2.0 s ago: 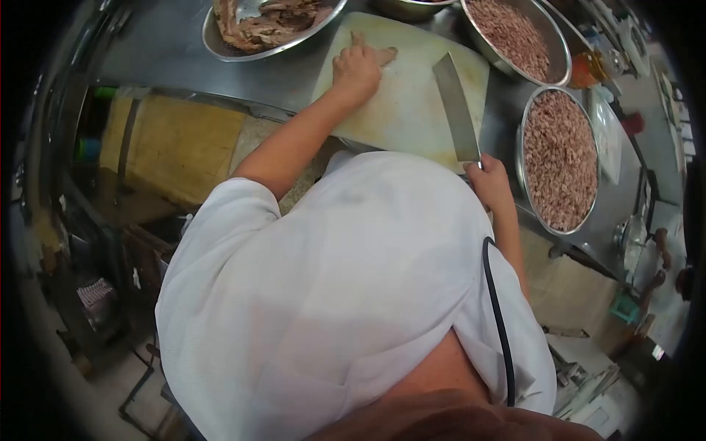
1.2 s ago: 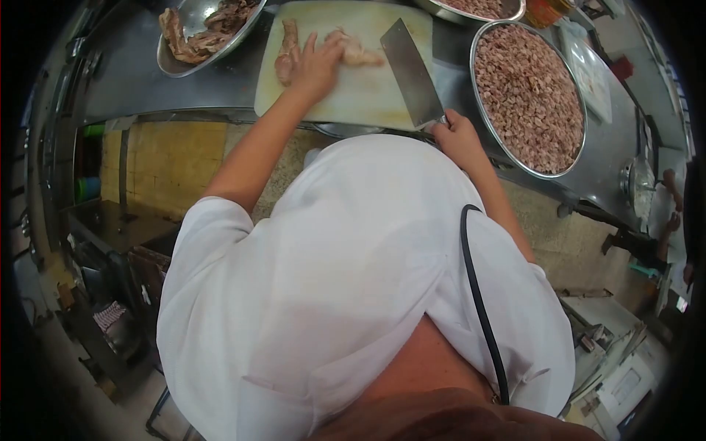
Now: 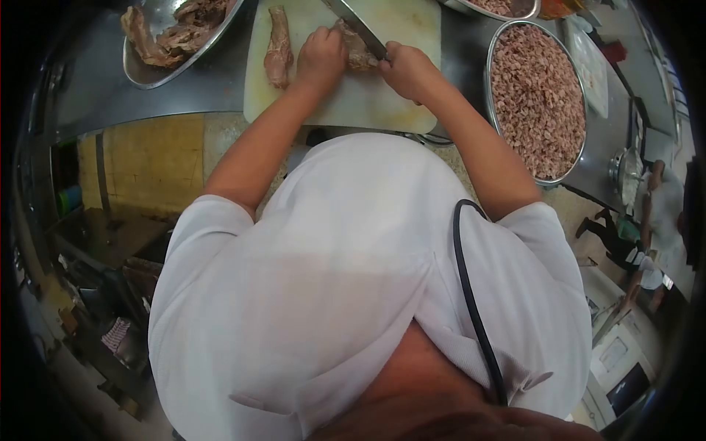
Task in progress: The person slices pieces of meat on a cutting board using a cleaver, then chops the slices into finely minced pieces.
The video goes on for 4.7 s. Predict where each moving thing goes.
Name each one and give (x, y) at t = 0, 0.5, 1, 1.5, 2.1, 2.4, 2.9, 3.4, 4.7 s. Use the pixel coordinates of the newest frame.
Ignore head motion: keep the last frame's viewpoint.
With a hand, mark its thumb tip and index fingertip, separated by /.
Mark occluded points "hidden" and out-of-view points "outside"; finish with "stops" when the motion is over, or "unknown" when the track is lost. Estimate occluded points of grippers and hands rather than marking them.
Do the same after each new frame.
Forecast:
steel cleaver: (357, 26) (377, 51) (368, 35) (349, 26) (373, 57) (338, 24) (372, 61) (339, 30) (356, 51)
right hand: (383, 66)/(391, 66) (416, 102)/(424, 101) (403, 85)/(411, 86) (381, 68)/(390, 66) (412, 107)/(423, 108) (362, 61)/(370, 59) (412, 113)/(421, 113) (364, 67)/(376, 70) (391, 101)/(400, 103)

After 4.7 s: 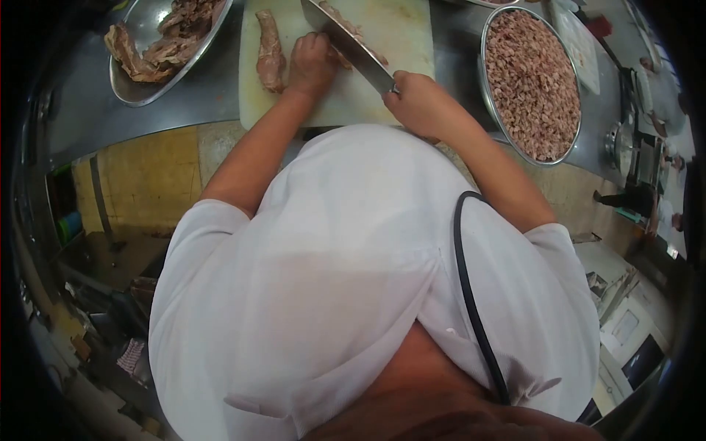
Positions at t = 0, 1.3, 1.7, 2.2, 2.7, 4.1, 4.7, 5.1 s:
steel cleaver: (352, 50) (330, 36) (365, 25) (331, 58) (362, 65) (311, 29) (372, 57) (355, 32)
broad piece of cooked meat: (345, 47) (342, 39) (338, 34) (314, 53) (319, 49) (315, 44) (336, 54) (333, 56)
left hand: (330, 51)/(327, 43) (329, 50)/(326, 43) (330, 44)/(324, 33) (337, 66)/(303, 41) (342, 58)/(315, 33) (333, 55)/(307, 33) (342, 52)/(316, 29) (328, 66)/(318, 50)
right hand: (391, 97)/(400, 98) (361, 78)/(370, 75) (391, 70)/(398, 68) (372, 105)/(379, 99) (405, 119)/(409, 108) (342, 67)/(355, 58) (410, 107)/(411, 93) (385, 81)/(392, 67)

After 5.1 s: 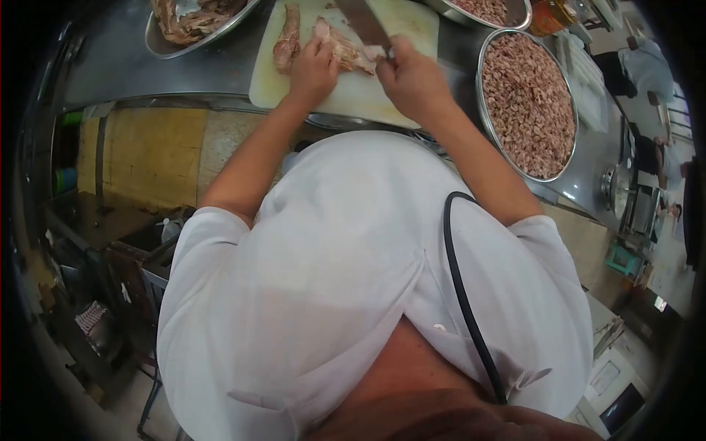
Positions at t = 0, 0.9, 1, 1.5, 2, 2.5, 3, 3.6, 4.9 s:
steel cleaver: (363, 19) (342, 36) (339, 32) (359, 46) (371, 51) (367, 51) (388, 14) (352, 34) (345, 45)
broad piece of cooked meat: (344, 50) (340, 41) (340, 41) (350, 41) (359, 43) (361, 45) (349, 42) (341, 42) (344, 38)
right hand: (382, 63)/(391, 54) (379, 81)/(382, 72) (375, 77)/(379, 69) (392, 105)/(397, 89) (401, 108)/(401, 89) (398, 110)/(398, 98) (392, 62)/(405, 38) (380, 80)/(388, 73) (383, 94)/(390, 89)

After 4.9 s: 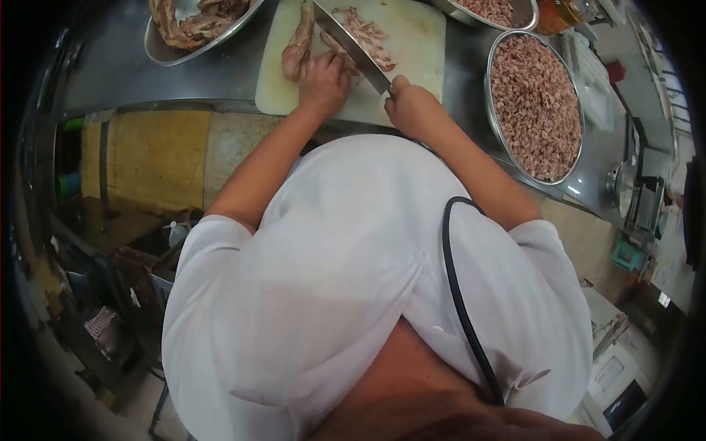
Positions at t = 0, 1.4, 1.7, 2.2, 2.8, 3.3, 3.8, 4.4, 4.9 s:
steel cleaver: (353, 50) (362, 61) (373, 55) (382, 60) (375, 79) (380, 83) (379, 66) (376, 58) (350, 49)
broad piece of cooked meat: (353, 44) (361, 46) (355, 49) (361, 42) (361, 42) (361, 42) (372, 34) stops
long narrow piece of cooked meat: (298, 42) (298, 42) (298, 42) (298, 42) (300, 38) (300, 37) (311, 49) (319, 53) (320, 53)
left hand: (346, 74)/(341, 53) (345, 79)/(342, 63) (350, 71)/(346, 56) (343, 74)/(342, 64) (330, 69)/(328, 61) (306, 56)/(291, 48) (321, 65)/(300, 57) (325, 62)/(312, 62) (314, 55)/(310, 47)
right hand: (393, 100)/(399, 94) (409, 109)/(413, 104) (415, 112)/(424, 106) (428, 122)/(437, 117) (429, 127)/(433, 122) (439, 130)/(444, 127) (428, 119)/(436, 119) (418, 113)/(430, 112) (401, 105)/(407, 95)

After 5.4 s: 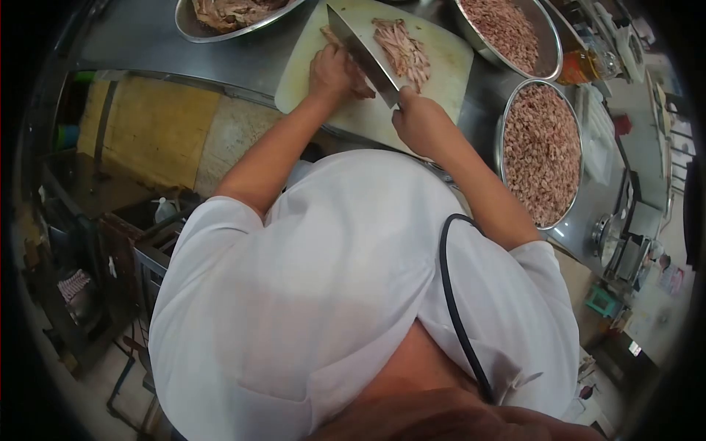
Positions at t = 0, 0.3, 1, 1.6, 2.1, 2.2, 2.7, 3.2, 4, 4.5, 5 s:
steel cleaver: (365, 58) (367, 59) (374, 62) (382, 79) (380, 70) (383, 72) (362, 59) (362, 58) (378, 75) stops
long narrow piece of cooked meat: (352, 66) (356, 70) (363, 78) (361, 76) (359, 75) (360, 76) (363, 79) (369, 89) stops
left hand: (351, 62)/(347, 51) (351, 64)/(350, 53) (358, 70)/(355, 57) (357, 68)/(353, 60) (356, 70)/(349, 63) (356, 70)/(349, 61) (356, 69)/(353, 59) (367, 80)/(364, 69) (362, 80)/(358, 76) stops
right hand: (402, 111)/(405, 105) (407, 110)/(408, 103) (413, 112)/(414, 105) (418, 131)/(421, 124) (413, 122)/(416, 116) (420, 130)/(425, 123) (399, 113)/(400, 104) (396, 105)/(400, 100) (416, 126)/(419, 120) (415, 123)/(418, 118) (413, 128)/(413, 118)

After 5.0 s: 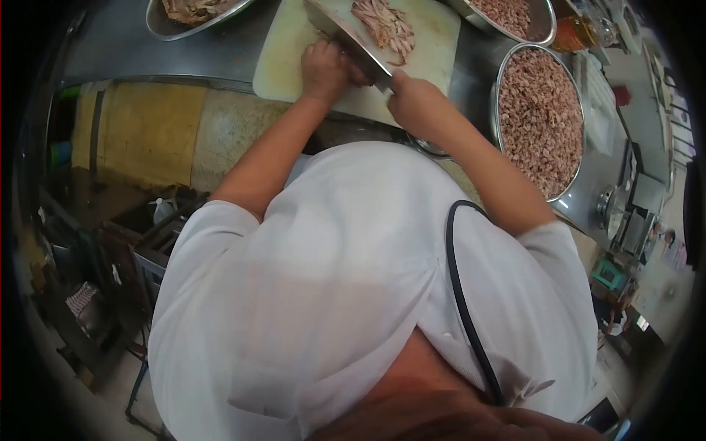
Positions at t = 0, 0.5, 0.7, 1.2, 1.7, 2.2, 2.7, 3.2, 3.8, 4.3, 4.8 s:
steel cleaver: (352, 45) (356, 52) (331, 28) (359, 59) (329, 28) (323, 21) (360, 59) (320, 18) (364, 66) (343, 49) (336, 34)
long narrow piece of cooked meat: (353, 68) (343, 56) (342, 55) (342, 57) (340, 51) (339, 47) (342, 58) (338, 20) (348, 70) (348, 42) (346, 34)
right hand: (398, 99)/(397, 89) (401, 105)/(401, 94) (370, 74)/(374, 67) (407, 119)/(413, 109) (367, 76)/(368, 65) (359, 66)/(361, 56) (411, 117)/(413, 108) (348, 58)/(353, 49) (411, 124)/(420, 116) (386, 98)/(389, 90) (373, 77)/(376, 70)

